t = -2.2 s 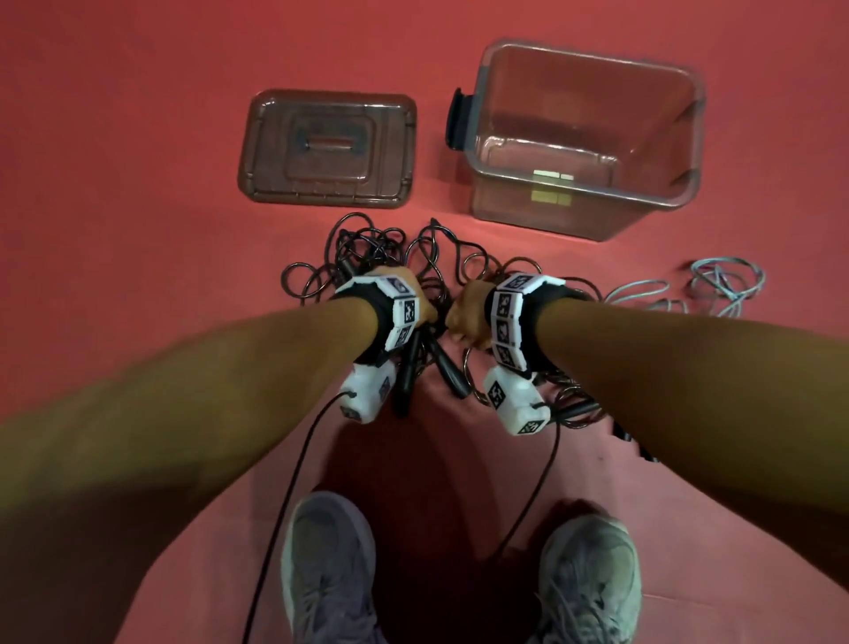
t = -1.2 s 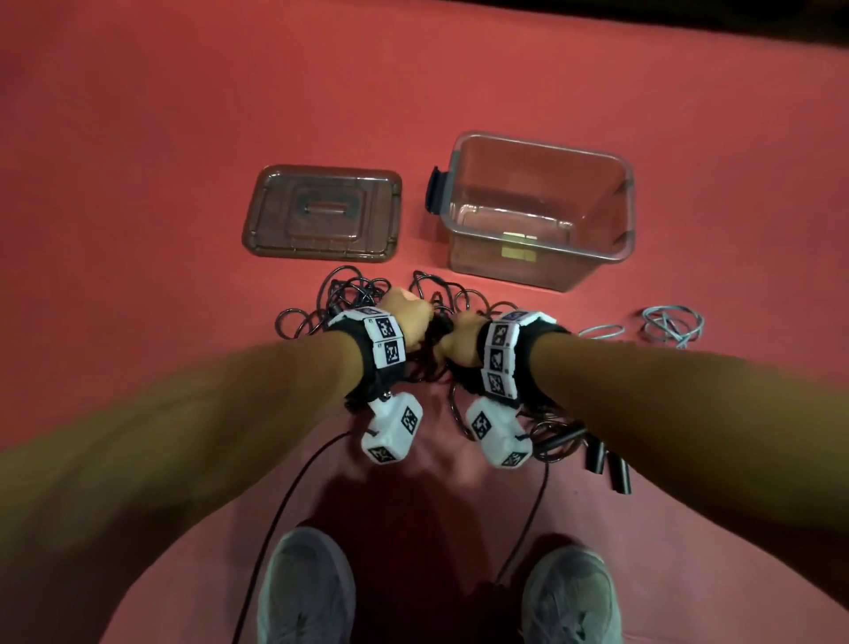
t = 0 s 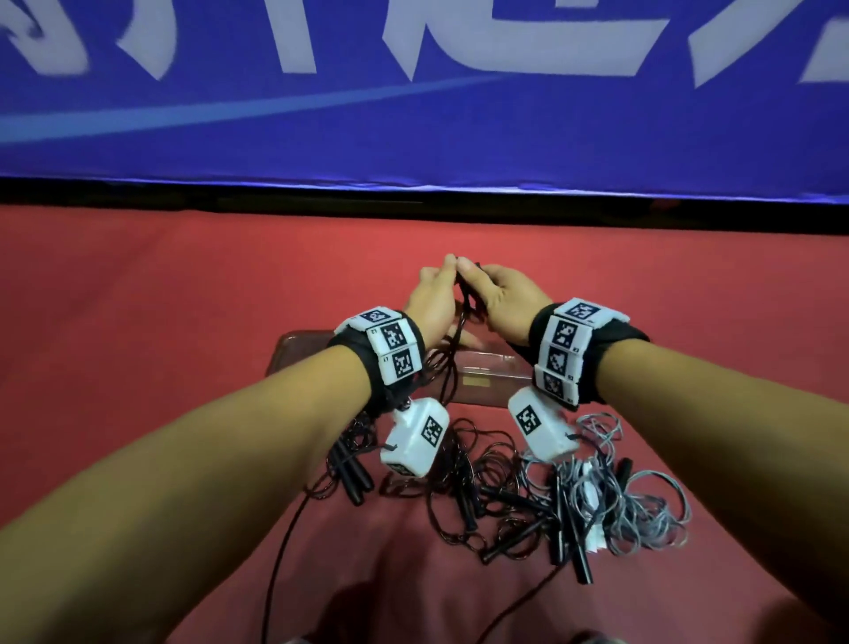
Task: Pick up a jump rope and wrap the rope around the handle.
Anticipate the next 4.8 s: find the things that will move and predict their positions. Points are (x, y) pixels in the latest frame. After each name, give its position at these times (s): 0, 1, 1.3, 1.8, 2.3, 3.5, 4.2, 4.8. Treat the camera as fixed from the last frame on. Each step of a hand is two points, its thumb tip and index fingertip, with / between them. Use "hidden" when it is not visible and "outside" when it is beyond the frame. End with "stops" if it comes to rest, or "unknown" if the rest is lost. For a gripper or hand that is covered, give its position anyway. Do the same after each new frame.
black jump rope: (466, 299) (464, 299) (471, 279) (451, 292) (454, 292) (451, 291) (445, 275) (451, 265)
left hand: (453, 257)/(451, 277) (451, 245)/(452, 279) (449, 265)/(458, 292) (451, 267)/(437, 302) (433, 251)/(425, 288) (427, 256)/(441, 280) (425, 251)/(427, 269) (431, 252)/(415, 231)
right hand: (454, 259)/(460, 293) (436, 296)/(437, 301) (452, 289)/(445, 262) (467, 314)/(448, 267) (441, 291)/(435, 261) (446, 273)/(427, 272) (435, 281)/(441, 239) (447, 277)/(446, 230)

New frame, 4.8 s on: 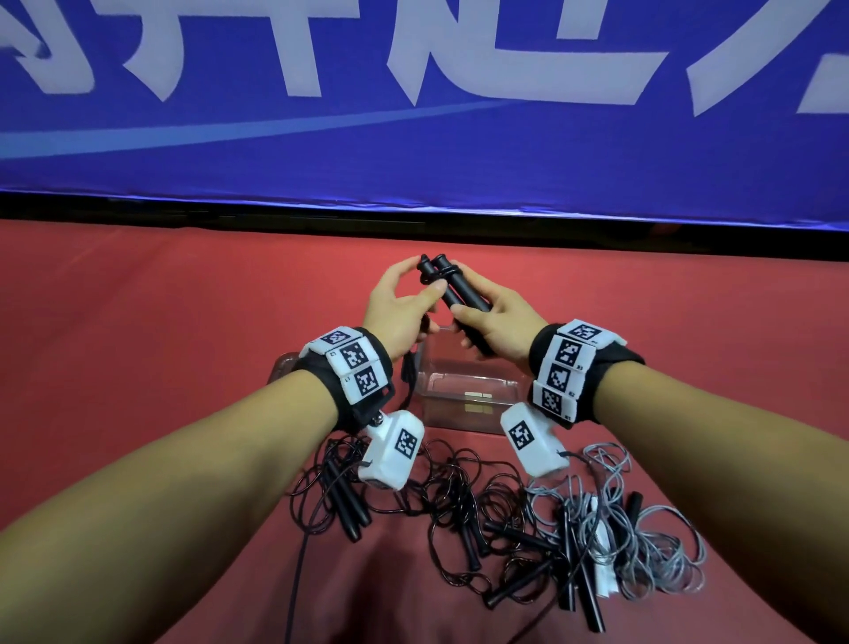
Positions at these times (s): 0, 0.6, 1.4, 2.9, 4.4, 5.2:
black jump rope: (458, 293) (441, 301) (436, 306) (434, 300) (445, 304) (433, 310)
left hand: (438, 281)/(421, 258) (418, 269)/(422, 285) (411, 275)/(413, 302) (414, 262)/(412, 304) (420, 274)/(424, 291) (411, 271)/(410, 275)
right hand: (454, 307)/(453, 258) (440, 324)/(430, 275) (432, 329)/(433, 268) (450, 323)/(429, 262) (438, 317)/(426, 288) (422, 334)/(425, 278)

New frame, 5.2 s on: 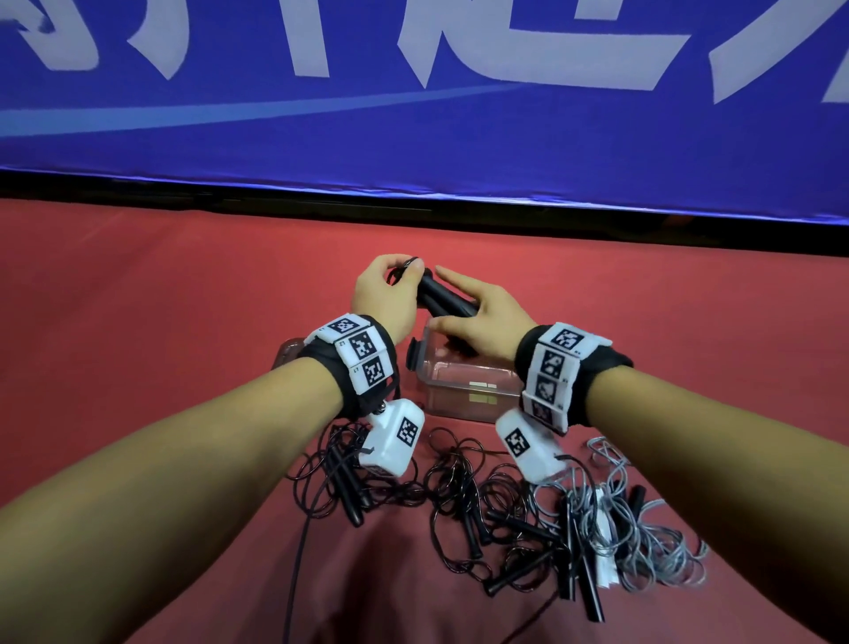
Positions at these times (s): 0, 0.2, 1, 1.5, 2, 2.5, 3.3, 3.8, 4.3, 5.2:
black jump rope: (442, 297) (451, 302) (448, 294) (452, 279) (440, 292) (446, 297) (431, 287) (439, 295) (439, 280) (446, 282)
left hand: (420, 258)/(419, 261) (419, 255)/(421, 253) (416, 271)/(413, 256) (422, 269)/(416, 245) (420, 256)/(413, 263) (414, 264)/(411, 254) (414, 255)/(411, 288) (406, 265)/(404, 272) (420, 250)/(432, 263) (426, 247)/(426, 253)
right hand: (430, 322)/(434, 265) (447, 289)/(429, 300) (446, 301)/(444, 270) (463, 301)/(450, 251) (442, 307)/(437, 258) (441, 316)/(437, 276) (451, 314)/(428, 253) (441, 299)/(429, 272) (435, 307)/(437, 256) (443, 301)/(441, 257)

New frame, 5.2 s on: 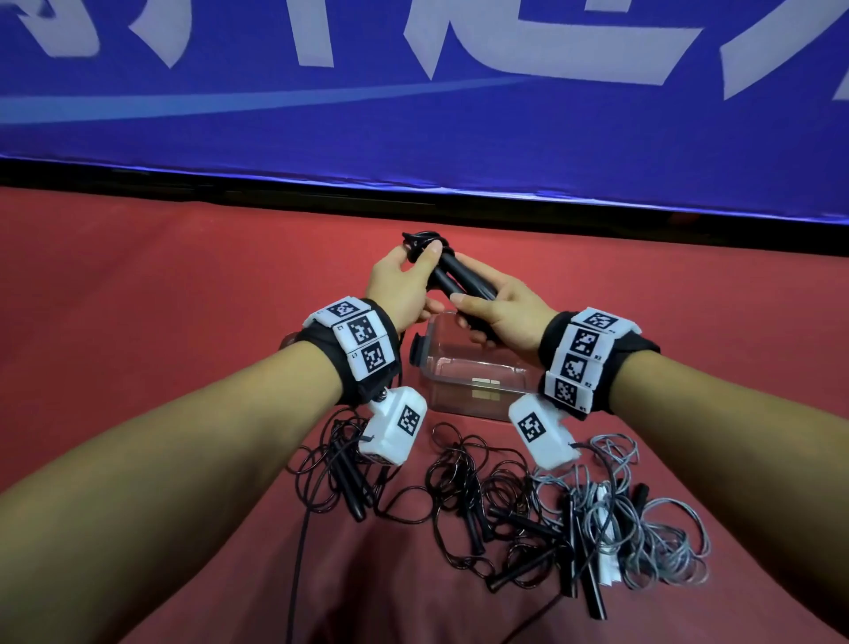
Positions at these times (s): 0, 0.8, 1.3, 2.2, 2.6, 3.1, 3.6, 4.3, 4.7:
left hand: (435, 241)/(434, 246) (425, 247)/(420, 249) (425, 248)/(431, 240) (418, 249)/(421, 258) (422, 248)/(423, 241) (426, 243)/(424, 242) (421, 241)/(412, 254) (431, 246)/(421, 236) (439, 250)/(427, 235)
right hand: (451, 296)/(449, 251) (446, 294)/(447, 260) (452, 295)/(444, 263) (436, 310)/(441, 266) (450, 302)/(446, 256) (463, 295)/(448, 230) (449, 297)/(450, 243) (455, 283)/(457, 248) (457, 291)/(465, 235)

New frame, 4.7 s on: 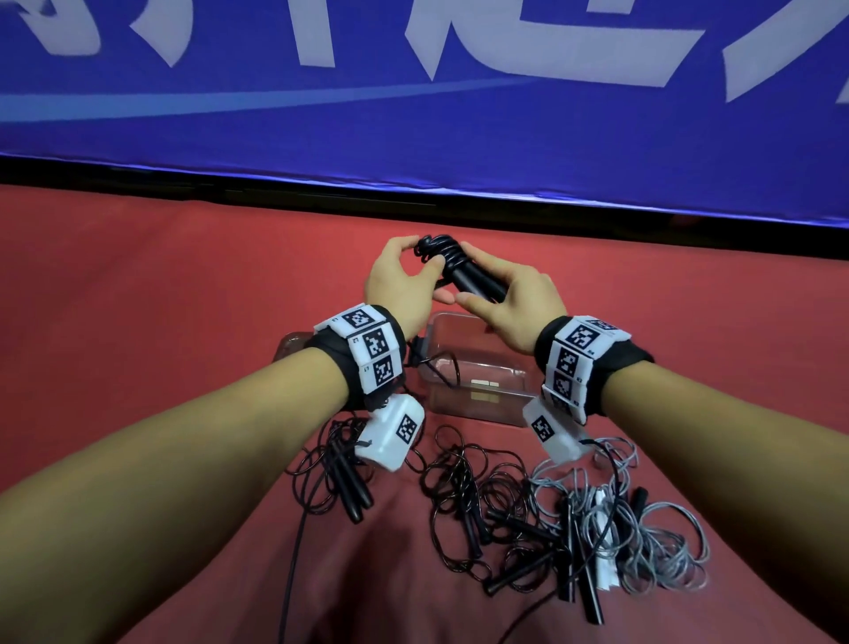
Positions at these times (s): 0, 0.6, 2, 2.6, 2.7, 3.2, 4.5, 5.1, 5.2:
black jump rope: (459, 268) (450, 293) (441, 282) (455, 283) (457, 280) (453, 267) stops
left hand: (437, 252)/(425, 236) (423, 253)/(401, 264) (428, 243)/(421, 250) (422, 246)/(426, 239) (420, 247)/(417, 232) (437, 246)/(417, 225) (442, 246)/(424, 231) (431, 246)/(414, 224) (432, 245)/(413, 222)
right hand: (455, 293)/(463, 237) (458, 292)/(443, 264) (458, 312)/(444, 250) (453, 297)/(447, 278) (452, 301)/(451, 273) (460, 299)/(459, 239) (457, 285)/(457, 241) (453, 291)/(451, 265) (456, 288)/(455, 258)

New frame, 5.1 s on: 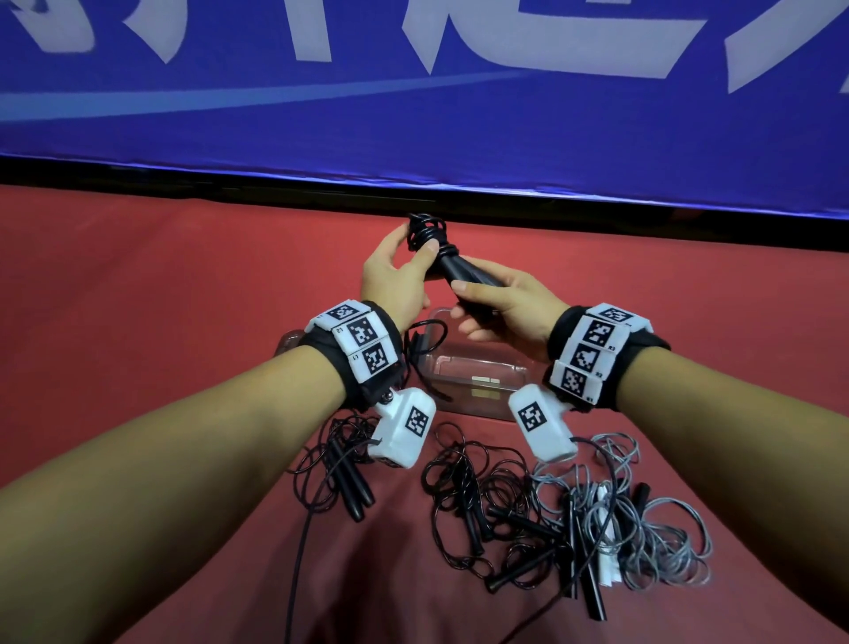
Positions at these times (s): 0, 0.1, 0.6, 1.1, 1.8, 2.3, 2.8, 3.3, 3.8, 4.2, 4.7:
left hand: (430, 242)/(412, 219) (431, 241)/(411, 218) (438, 252)/(418, 203) (436, 253)/(428, 236) (444, 254)/(434, 223) (435, 254)/(432, 236) (435, 263)/(437, 227) (430, 257)/(436, 228) (435, 266)/(437, 225) (426, 247)/(435, 237) (439, 257)/(439, 211)
right hand: (453, 287)/(451, 261) (456, 284)/(454, 254) (458, 295)/(461, 242) (482, 251)/(451, 277) (457, 287)/(453, 238) (466, 268)/(455, 282) (468, 284)/(468, 257) (488, 247)/(462, 282) (470, 263)/(464, 256) (461, 268)/(467, 241) (463, 282)/(455, 256)

